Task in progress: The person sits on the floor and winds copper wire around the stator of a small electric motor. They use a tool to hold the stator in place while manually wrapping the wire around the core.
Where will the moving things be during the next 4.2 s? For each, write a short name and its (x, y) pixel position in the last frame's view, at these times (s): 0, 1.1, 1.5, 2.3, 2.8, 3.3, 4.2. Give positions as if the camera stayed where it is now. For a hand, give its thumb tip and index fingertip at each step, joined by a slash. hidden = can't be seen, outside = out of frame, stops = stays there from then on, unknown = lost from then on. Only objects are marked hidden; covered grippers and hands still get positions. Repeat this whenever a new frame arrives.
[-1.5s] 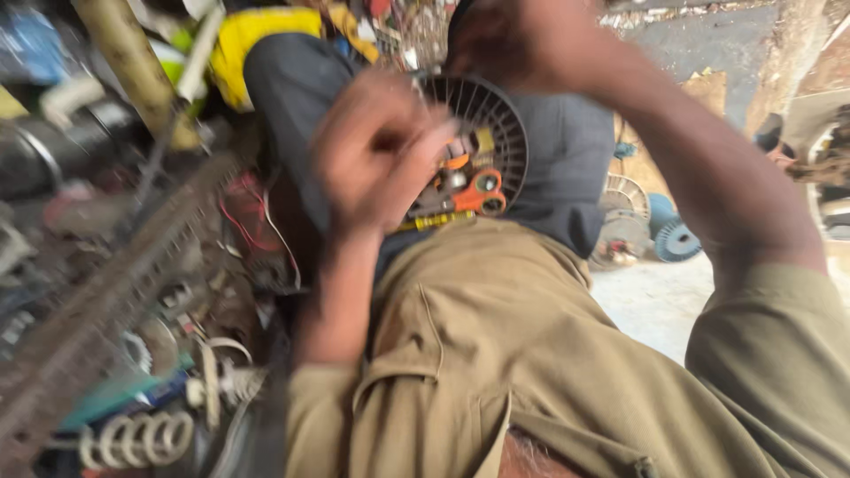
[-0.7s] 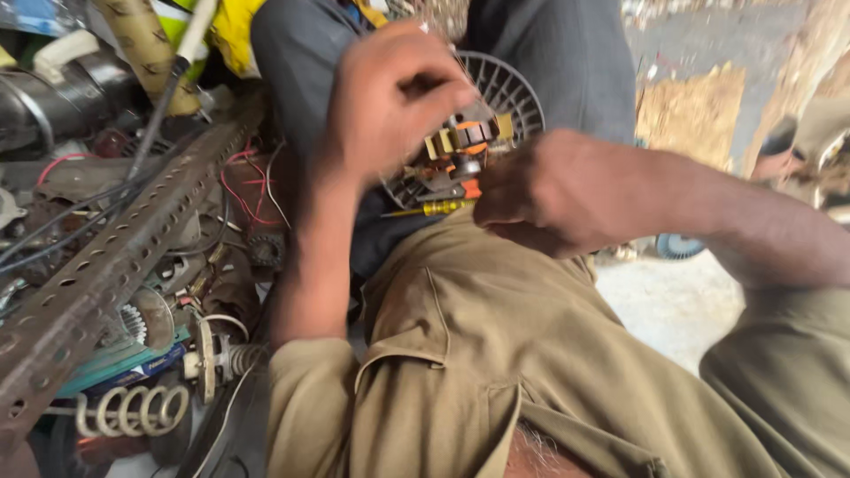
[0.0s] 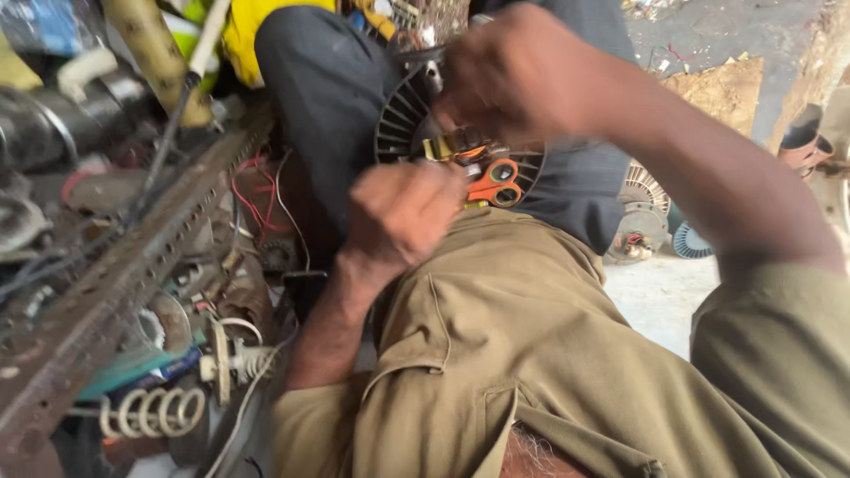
left hand: (437, 172)/(425, 176) (443, 186)/(440, 183) (485, 83)/(477, 74) (440, 116)/(424, 122) (447, 141)/(432, 153) (482, 176)/(476, 166) (491, 84)/(454, 75)
right hand: (473, 137)/(451, 126) (465, 124)/(457, 111) (523, 198)/(519, 185) (466, 57)/(459, 43) (463, 91)/(455, 80) (480, 111)/(482, 94) (519, 8)/outside

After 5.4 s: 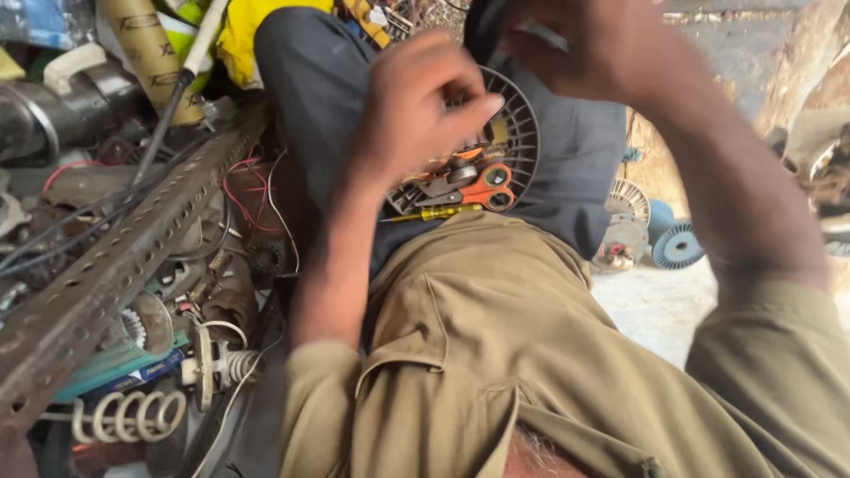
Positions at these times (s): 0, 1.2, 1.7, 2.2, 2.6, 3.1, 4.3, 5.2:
motor stator with shaft and copper coils: (458, 151) (458, 151) (458, 151) (475, 163) (516, 131) (469, 142) (481, 145) (481, 145)
left hand: (496, 95)/(479, 89) (507, 115)/(487, 93) (449, 151)/(435, 119) (472, 169)/(459, 131) (494, 146)/(483, 127) (430, 142)/(430, 133) (481, 157)/(477, 144) (515, 89)/(507, 82)
right hand: (512, 60)/(510, 48) (521, 119)/(511, 108) (593, 134)/(585, 124) (536, 44)/(536, 2) (552, 154)/(560, 129) (497, 165)/(495, 137) (485, 201)/(489, 192) (510, 202)/(504, 193)

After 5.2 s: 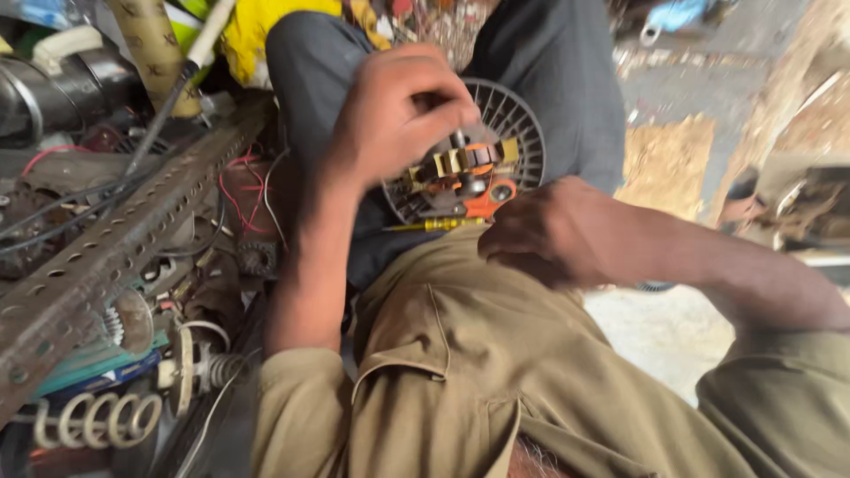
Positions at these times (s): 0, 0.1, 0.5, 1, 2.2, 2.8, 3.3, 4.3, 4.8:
left hand: (495, 98)/(487, 91) (470, 186)/(467, 175) (501, 111)/(482, 97) (498, 114)/(476, 99) (496, 135)/(471, 117) (493, 100)/(478, 91) (503, 125)/(482, 104) (464, 114)/(445, 113) (444, 164)/(434, 167)
right hand: (492, 214)/(485, 204) (486, 214)/(475, 202) (538, 179)/(528, 165) (516, 100)/(509, 94) (533, 150)/(512, 143) (528, 208)/(507, 185) (544, 158)/(506, 142) (485, 91)/(485, 79) (472, 96)/(470, 90)

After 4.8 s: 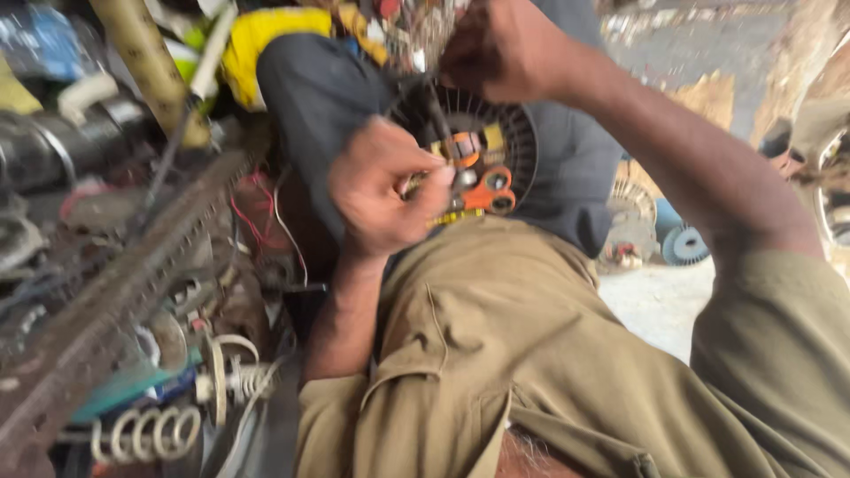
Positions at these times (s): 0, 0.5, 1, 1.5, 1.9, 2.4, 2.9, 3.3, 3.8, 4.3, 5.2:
thin copper wire: hidden hidden (452, 140) (488, 48) hidden hidden hidden hidden (478, 38) hidden hidden
left hand: (429, 168)/(420, 171) (431, 180)/(421, 183) (431, 189)/(420, 175) (450, 203)/(456, 190) (477, 89)/(460, 77) (480, 127)/(461, 107) (474, 98)/(451, 90) (441, 179)/(430, 183) (458, 192)/(456, 181) (467, 138)/(465, 127) (481, 99)/(457, 90)
right hand: (454, 96)/(452, 91) (450, 113)/(443, 104) (444, 126)/(436, 121) (482, 172)/(482, 165) (521, 192)/(507, 180) (526, 136)/(493, 133) (495, 51)/(486, 44) (455, 115)/(442, 103) (483, 142)/(487, 128) (520, 228)/(488, 208) (511, 79)/(523, 78)

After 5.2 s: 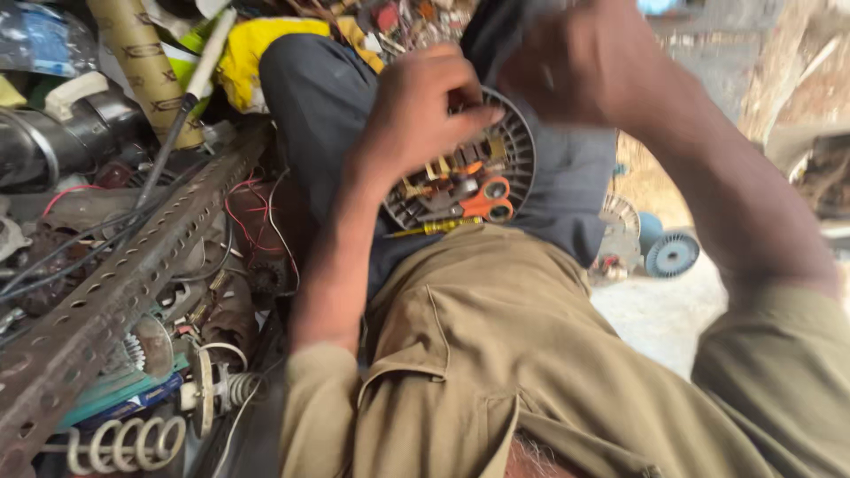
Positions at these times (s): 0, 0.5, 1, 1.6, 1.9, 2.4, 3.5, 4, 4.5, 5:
left hand: (496, 108)/(473, 99) (468, 120)/(447, 122) (431, 155)/(419, 156) (464, 112)/(445, 116) (478, 168)/(463, 149) (466, 151)/(472, 141) (467, 92)/(451, 102) (496, 114)/(486, 100) (495, 128)/(472, 114) (486, 105)/(466, 96)
right hand: (523, 91)/(534, 91) (485, 98)/(485, 90) (472, 92)/(469, 85) (486, 87)/(482, 79) (520, 193)/(511, 189) (506, 200)/(504, 190) (534, 221)/(504, 203) (530, 192)/(512, 184) (522, 155)/(499, 146) (514, 93)/(510, 88)

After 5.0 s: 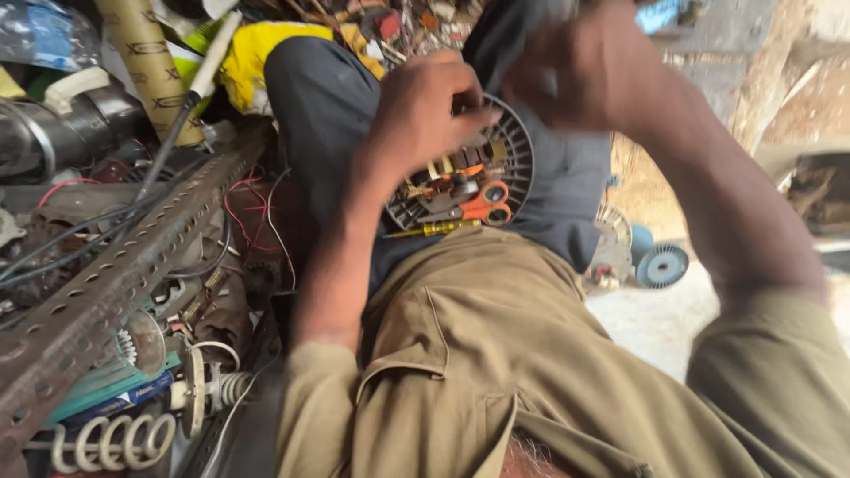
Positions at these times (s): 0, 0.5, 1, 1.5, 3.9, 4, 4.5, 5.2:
motor stator with shaft and copper coils: (458, 159) (458, 159) (458, 159) (458, 159) (458, 159) (473, 148) (484, 146) (493, 137)
left hand: (489, 111)/(470, 102) (467, 110)/(457, 109) (449, 154)/(439, 152) (450, 172)/(443, 174) (436, 175)/(418, 144) (442, 178)/(426, 141) (477, 163)/(466, 121) (495, 158)/(492, 98)
right hand: (516, 100)/(512, 95) (490, 96)/(490, 86) (468, 90)/(466, 83) (468, 116)/(460, 109) (577, 53)/(597, 21) (560, 102)/(568, 57) (515, 161)/(491, 152) (501, 144)/(478, 135)

